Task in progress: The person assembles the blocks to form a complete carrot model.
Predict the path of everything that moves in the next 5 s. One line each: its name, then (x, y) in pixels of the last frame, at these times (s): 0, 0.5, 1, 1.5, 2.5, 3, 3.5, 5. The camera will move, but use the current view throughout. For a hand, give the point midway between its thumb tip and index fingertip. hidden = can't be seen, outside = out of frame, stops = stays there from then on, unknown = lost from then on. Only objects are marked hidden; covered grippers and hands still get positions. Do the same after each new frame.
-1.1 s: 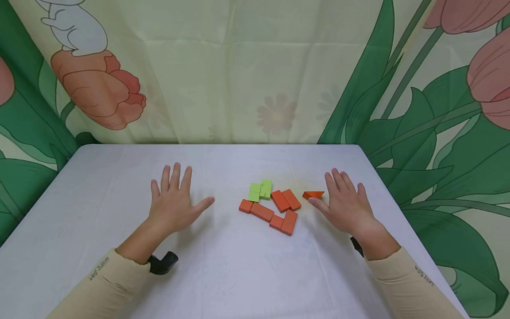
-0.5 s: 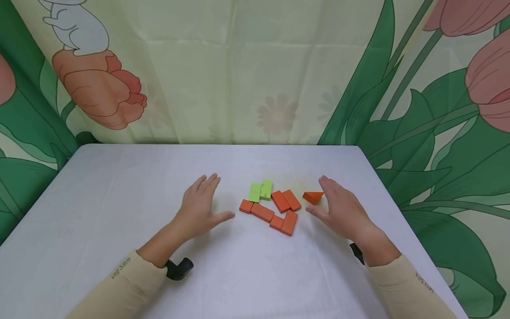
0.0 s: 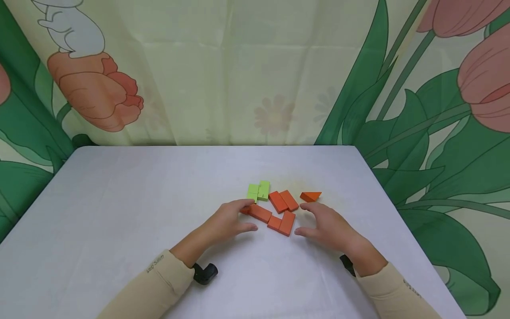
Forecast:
orange rectangular block: (260, 213) (262, 214) (259, 221) (254, 222) (260, 240) (265, 240) (257, 240) (257, 240)
orange rectangular block: (287, 223) (287, 223) (288, 222) (291, 236) (277, 233) (276, 239) (269, 238) (269, 239)
orange rectangular block: (289, 200) (289, 200) (289, 200) (289, 200) (289, 200) (289, 200) (289, 200) (293, 211)
left hand: (258, 215) (270, 216) (268, 225) (259, 223) (265, 243) (269, 243) (261, 243) (266, 241)
right hand: (301, 218) (294, 225) (293, 224) (297, 236) (283, 233) (281, 239) (274, 238) (297, 210)

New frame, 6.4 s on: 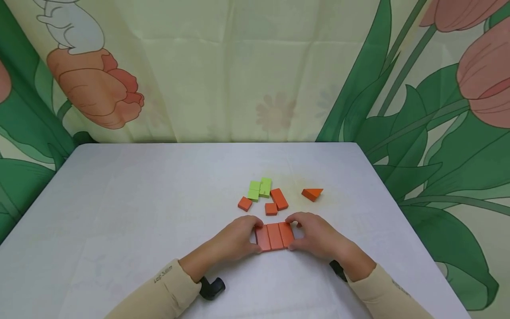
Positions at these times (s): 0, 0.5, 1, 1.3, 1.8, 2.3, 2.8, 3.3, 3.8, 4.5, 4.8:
orange rectangular block: (274, 236) (283, 240) stops
orange rectangular block: (287, 234) (296, 239) stops
orange rectangular block: (279, 199) (279, 199) (279, 199) (279, 199) (279, 199) (279, 199) (279, 199) (279, 199) (280, 199) (287, 191) (286, 192)
small orange square block: (271, 209) (271, 209) (271, 209) (271, 209) (271, 209) (271, 209) (271, 209) (271, 209) (274, 208) (292, 204) (291, 203)
small orange square block: (245, 204) (245, 204) (245, 204) (245, 204) (245, 204) (245, 204) (236, 215) hidden hidden hidden hidden
green rectangular block: (265, 187) (265, 187) (265, 187) (265, 187) (266, 187) (262, 189) (252, 204) (255, 209) (259, 214) (277, 205) (277, 210)
left hand: (265, 240) (273, 243) (273, 238) (264, 208) (270, 186) (267, 191) (257, 205) (255, 213) (257, 217) (275, 208) (275, 212)
right hand: (289, 236) (298, 240) stops

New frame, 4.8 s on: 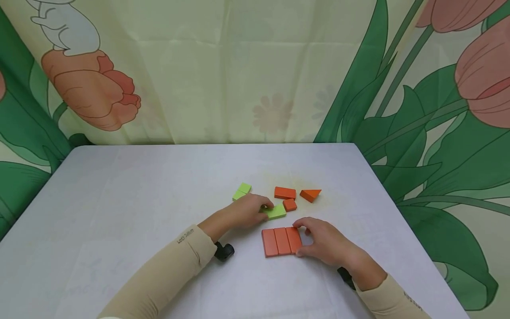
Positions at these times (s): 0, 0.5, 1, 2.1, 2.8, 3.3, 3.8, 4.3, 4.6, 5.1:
green rectangular block: (275, 212) (277, 220) (279, 222) (276, 220) stops
small green square block: (239, 195) (239, 195) (239, 195) (239, 195) (239, 195) (239, 198) (243, 203) (247, 204) (254, 207) (258, 209)
left hand: (273, 214) (276, 220) (277, 223) (272, 240) (270, 233) (244, 201) (243, 202) (251, 205) (257, 207) (262, 210)
right hand: (297, 241) (297, 242) (297, 241) (288, 237) (286, 232) stops

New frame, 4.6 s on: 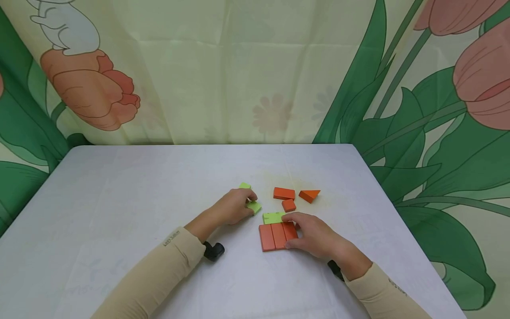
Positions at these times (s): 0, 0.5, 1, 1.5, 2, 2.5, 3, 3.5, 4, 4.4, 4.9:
small green square block: (245, 186) (245, 186) (245, 186) (245, 188) (244, 188) (251, 187) (277, 199) (285, 201) (288, 198) (285, 202) (286, 203)
left hand: (257, 207) (262, 210) (262, 208) (251, 190) (249, 188) (255, 186) (280, 199) (289, 201) stops

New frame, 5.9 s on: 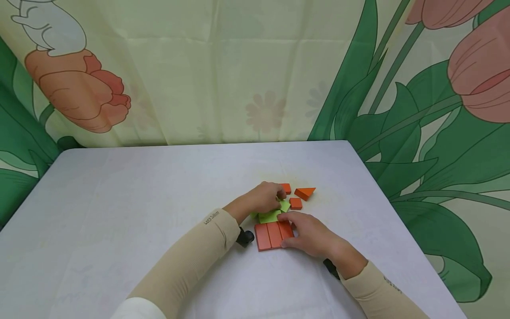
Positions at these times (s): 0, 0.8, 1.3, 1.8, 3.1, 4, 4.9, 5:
orange rectangular block: (284, 188) (284, 188) (284, 188) (284, 188) (279, 189) (282, 185) (303, 218) (306, 220)
left hand: (286, 204) (276, 199) (255, 209) (260, 220) (264, 223) stops
right hand: (282, 231) (281, 232) (281, 233) (281, 232) (286, 189) (289, 186) (310, 219) (312, 221)

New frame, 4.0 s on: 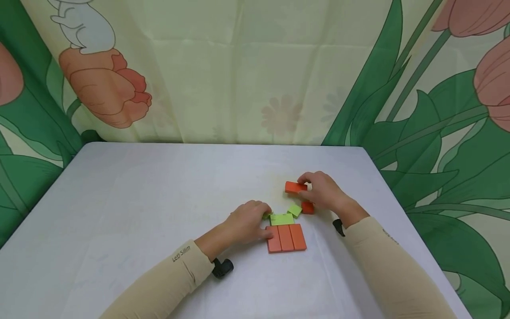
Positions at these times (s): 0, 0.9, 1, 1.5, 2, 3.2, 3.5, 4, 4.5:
orange rectangular block: (296, 188) (316, 222) (319, 224) stops
small orange square block: (308, 207) (308, 207) (308, 207) (308, 208) (311, 210) (305, 234) (301, 253) (297, 257) (297, 258)
right hand: (302, 189) (322, 223) (324, 226) (316, 211) (319, 210) (313, 235) (308, 253) (304, 260) (300, 256)

